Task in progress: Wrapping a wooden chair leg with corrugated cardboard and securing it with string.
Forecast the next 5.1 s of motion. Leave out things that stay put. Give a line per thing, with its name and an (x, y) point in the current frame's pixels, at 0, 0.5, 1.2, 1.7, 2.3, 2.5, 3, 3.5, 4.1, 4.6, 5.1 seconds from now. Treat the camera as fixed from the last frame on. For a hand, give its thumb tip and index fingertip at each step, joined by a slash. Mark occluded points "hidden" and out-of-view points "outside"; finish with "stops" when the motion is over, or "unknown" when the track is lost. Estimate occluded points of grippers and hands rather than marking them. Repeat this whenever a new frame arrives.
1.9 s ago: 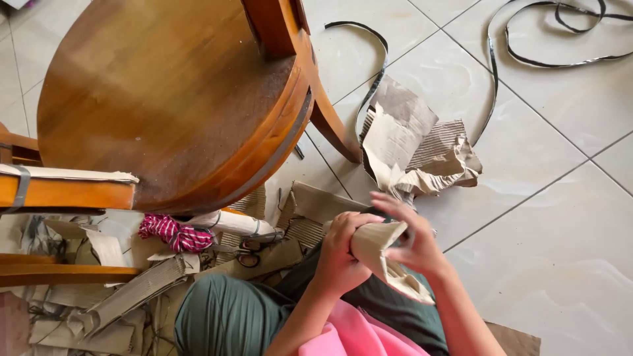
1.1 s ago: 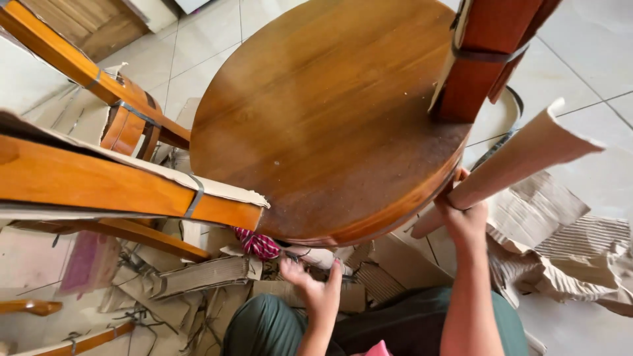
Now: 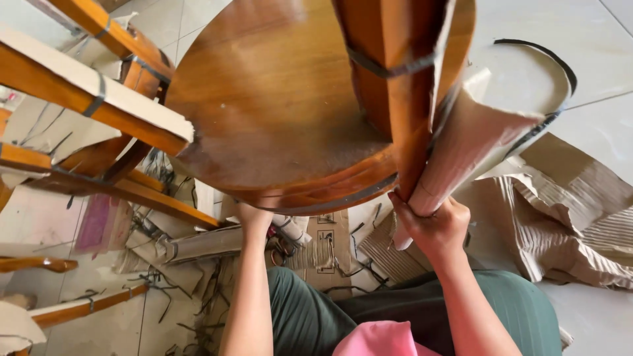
wooden chair with round seat: (307, 89) (303, 104) (301, 134) stops
folded corrugated cardboard strip: (457, 153) (444, 166) (476, 199) (420, 251) (404, 233) (404, 233) (405, 226) (404, 222) (399, 217) (398, 224) (399, 222)
short black tie string: hidden hidden hidden hidden (495, 198) (460, 217) (457, 211) (460, 201) (416, 229) (383, 223) (359, 227)
left hand: (293, 204)/(265, 199) (283, 198)/(242, 188) (397, 281)/(387, 260) (408, 273)/(381, 234) (382, 240)/(383, 238) (384, 241)/(384, 235) (391, 230)/(390, 226) (394, 230)/(389, 223) (389, 229)/(382, 223) (388, 216)/(381, 201) (358, 226)/(363, 221)
right hand: (400, 199)/(422, 216) (390, 212)/(411, 223) (412, 244)/(432, 220) (412, 257)/(423, 262) (508, 199)/(500, 193) (473, 215)/(458, 208) (458, 200)/(452, 197) (463, 191)/(463, 182) (393, 220)/(421, 190) (376, 222)/(387, 201) (391, 215)/(411, 204)

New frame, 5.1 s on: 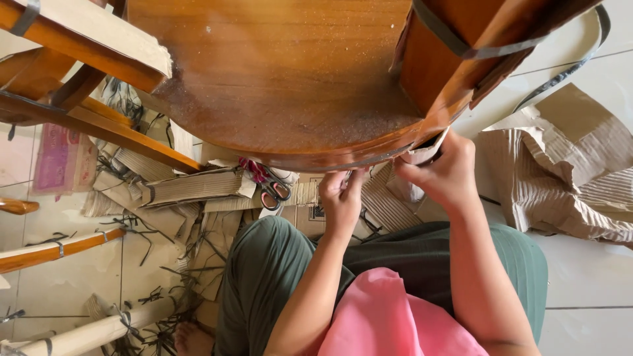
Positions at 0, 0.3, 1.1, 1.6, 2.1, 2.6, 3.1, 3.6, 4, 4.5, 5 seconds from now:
folded corrugated cardboard strip: (413, 166) (419, 159) (428, 157) stops
short black tie string: (360, 172) (378, 184) (429, 176) (434, 174) (426, 180) (420, 171) (416, 171) (416, 173) (403, 172) (399, 164) (404, 166)
left hand: (359, 171)/(364, 166) (363, 189)/(374, 191) (432, 173)/(434, 166) (426, 185)/(440, 172) (430, 176)/(439, 176) (420, 180)/(427, 188) (419, 178)/(423, 191) (405, 176)/(407, 183) (383, 169)/(378, 171) (389, 164)/(374, 159) (402, 175)/(398, 178)
right hand: (397, 161)/(420, 148) (394, 153)/(427, 153) (454, 188)/(438, 184) (446, 185)/(435, 188) (443, 173)/(435, 182) (425, 173)/(420, 172) (418, 179)/(436, 163) (437, 174)/(429, 170) (414, 187)/(399, 199) (436, 160)/(417, 174) (439, 165)/(421, 180)

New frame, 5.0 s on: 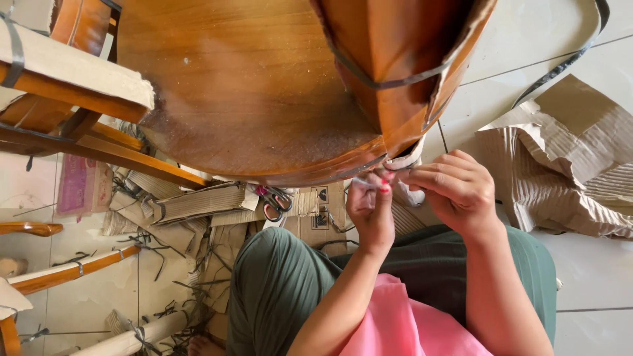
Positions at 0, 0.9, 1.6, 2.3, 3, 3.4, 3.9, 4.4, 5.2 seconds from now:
left hand: (389, 182)/(387, 185) (395, 178)/(398, 175) (364, 167)/(370, 174) (391, 178)/(389, 183) (389, 178)/(397, 182) (390, 170)/(399, 171) (383, 176)/(377, 174) (383, 179)/(372, 185) (393, 180)/(377, 154)
right hand: (421, 171)/(405, 187) (413, 176)/(396, 188) (419, 172)/(406, 184) (411, 171)/(403, 182) (394, 182)/(379, 189) (402, 174)/(395, 183) (414, 176)/(392, 179) (412, 169)/(396, 176) (399, 175)/(396, 181)

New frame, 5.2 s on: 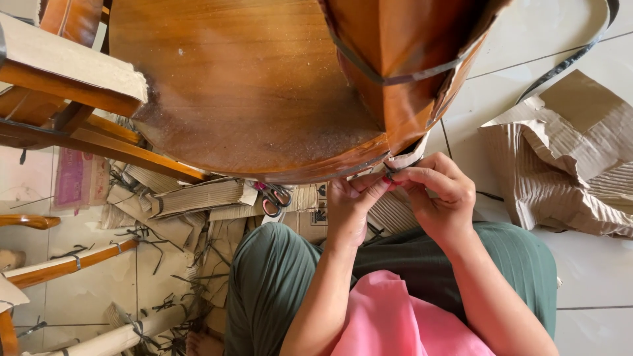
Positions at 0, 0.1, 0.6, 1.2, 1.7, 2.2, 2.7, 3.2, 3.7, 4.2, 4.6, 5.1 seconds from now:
short black tie string: hidden hidden hidden (432, 195) (420, 210) (475, 158) (414, 141) (416, 169) (417, 191) (413, 190) (407, 190) (397, 188)
left hand: (395, 176)/(379, 150) (395, 175)/(378, 148) (375, 169)/(367, 157) (421, 211)/(408, 189) (421, 212)/(419, 215) (396, 204)/(397, 196) (368, 165)/(367, 157) (370, 197)/(366, 202) (417, 206)/(420, 191) (408, 192)/(419, 181) (406, 189)/(399, 191) (396, 179)/(392, 178)
right hand: (402, 171)/(398, 178) (403, 172)/(396, 179) (445, 158)/(440, 153) (442, 194)/(436, 200) (432, 216)/(432, 225) (513, 167)/(495, 162) (425, 141)/(418, 136) (427, 166)/(426, 165) (424, 195)/(427, 197) (413, 201)/(408, 200) (418, 187)/(415, 187) (410, 197)/(401, 201)

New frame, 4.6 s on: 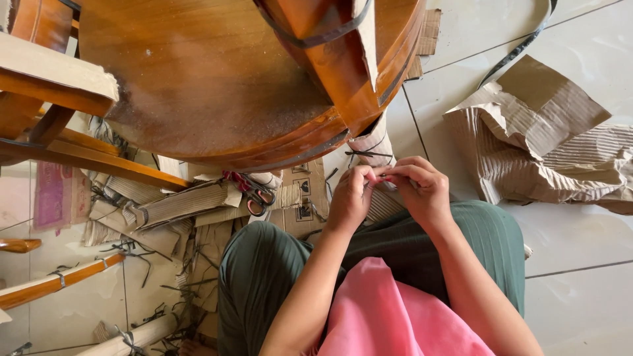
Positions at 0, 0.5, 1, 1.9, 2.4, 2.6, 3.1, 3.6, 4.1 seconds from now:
short black tie string: (381, 177) (372, 176) (370, 172) (379, 178) (372, 183) (375, 178) (373, 174) (371, 171) (366, 172)
left hand: (381, 177)/(374, 179) (370, 168)/(367, 167) (369, 164)/(358, 162) (381, 178)/(380, 175) (369, 184)/(366, 183) (364, 177)/(365, 180) (361, 169)/(357, 176) (357, 167)/(345, 171) (375, 171)/(370, 167)
right hand: (390, 173)/(388, 173) (384, 182)/(375, 187) (376, 181)/(366, 180) (382, 179)/(381, 181) (381, 183)/(384, 175) (386, 179)/(389, 173) (386, 174)/(382, 190) (385, 170)/(389, 178) (381, 172)/(390, 179)

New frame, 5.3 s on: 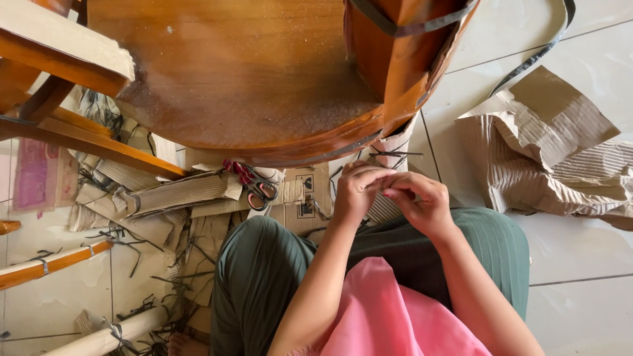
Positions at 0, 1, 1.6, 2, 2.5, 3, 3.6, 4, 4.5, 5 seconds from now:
short black tie string: hidden hidden hidden hidden hidden hidden hidden (356, 216) (343, 210) (361, 225)
left hand: (386, 175)/(396, 170) (379, 174)/(388, 179) (383, 171)/(382, 170) (381, 170)/(377, 170) (387, 183)/(376, 170) (389, 179)/(369, 163) (367, 169)/(351, 162) (311, 229)/(320, 220) (322, 226)/(327, 207) (344, 244)/(349, 232)
right hand: (382, 188)/(389, 195) (395, 175)/(392, 178) (401, 177)/(389, 179) (401, 179)/(387, 176) (401, 175)/(392, 175) (394, 176)/(392, 181) (406, 179)/(412, 169) (372, 215)/(373, 210) (350, 214)/(353, 211) (374, 214)/(372, 214)

